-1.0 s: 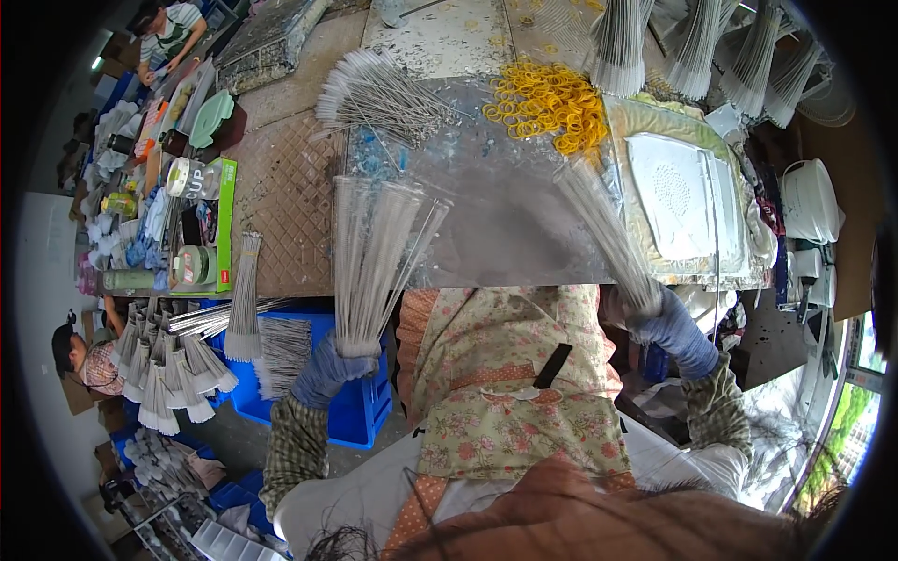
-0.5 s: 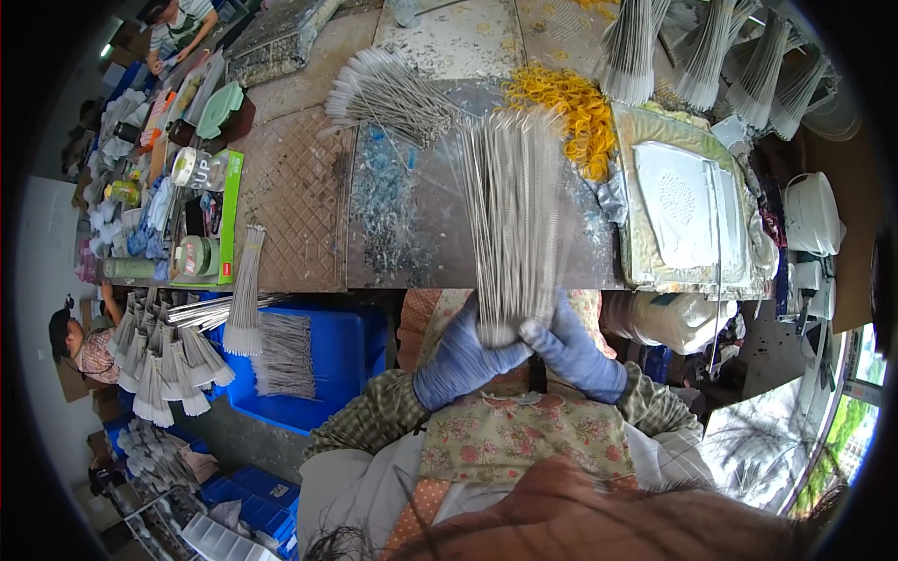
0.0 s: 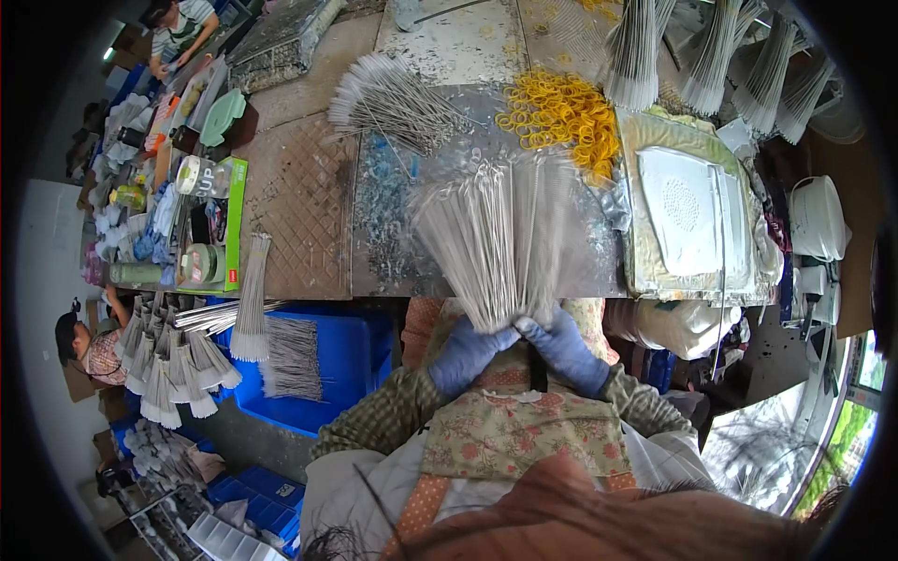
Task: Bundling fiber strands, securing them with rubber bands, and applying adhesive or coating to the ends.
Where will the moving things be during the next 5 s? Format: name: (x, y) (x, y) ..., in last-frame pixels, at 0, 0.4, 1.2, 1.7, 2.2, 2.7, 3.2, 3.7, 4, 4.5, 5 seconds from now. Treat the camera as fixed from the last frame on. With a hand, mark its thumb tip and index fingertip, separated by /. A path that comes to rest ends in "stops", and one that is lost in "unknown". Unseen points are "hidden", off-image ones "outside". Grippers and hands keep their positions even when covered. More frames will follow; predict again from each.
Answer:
bundle of white-tipped wire brushes: (497, 244) (501, 275) (479, 290) (494, 293) (542, 238) (513, 263) (502, 251) (525, 257) (489, 259) (555, 209) (514, 254)
left hand: (515, 330)/(520, 309) (521, 380)/(523, 323) (487, 337)/(514, 251) (491, 324)/(541, 261) (537, 274)/(503, 192) (525, 332)/(523, 293) (526, 340)/(528, 311) (537, 331)/(545, 304) (498, 286)/(519, 252) (531, 287)/(527, 224) (524, 353)/(524, 331)
right hand: (519, 326)/(523, 296) (507, 370)/(498, 330) (500, 385)/(485, 314) (518, 378)/(488, 348) (530, 240)/(507, 221) (523, 333)/(520, 295) (522, 322)/(522, 295) (524, 332)/(518, 315) (529, 333)/(514, 310) (521, 252)/(516, 256) (525, 321)/(511, 330)

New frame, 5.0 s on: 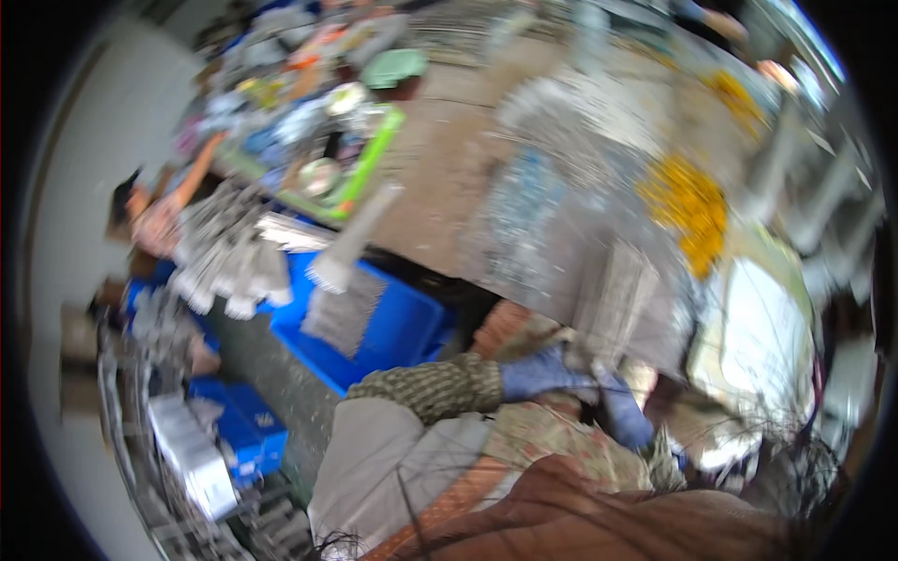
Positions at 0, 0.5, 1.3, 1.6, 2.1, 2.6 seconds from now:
bundle of white-tipped wire brushes: (615, 306) (625, 300) (592, 309) (641, 298) (610, 309) (619, 297)
left hand: (588, 392)/(593, 374) (586, 385)/(597, 368) (604, 340)/(623, 290) (626, 329)/(641, 282) (595, 390)/(594, 353) (588, 381)/(593, 348)
right hand: (597, 367)/(578, 371) (595, 386)/(612, 358) (581, 393)/(586, 329) (605, 322)/(620, 276) (596, 374)/(601, 349) (602, 368)/(607, 348)

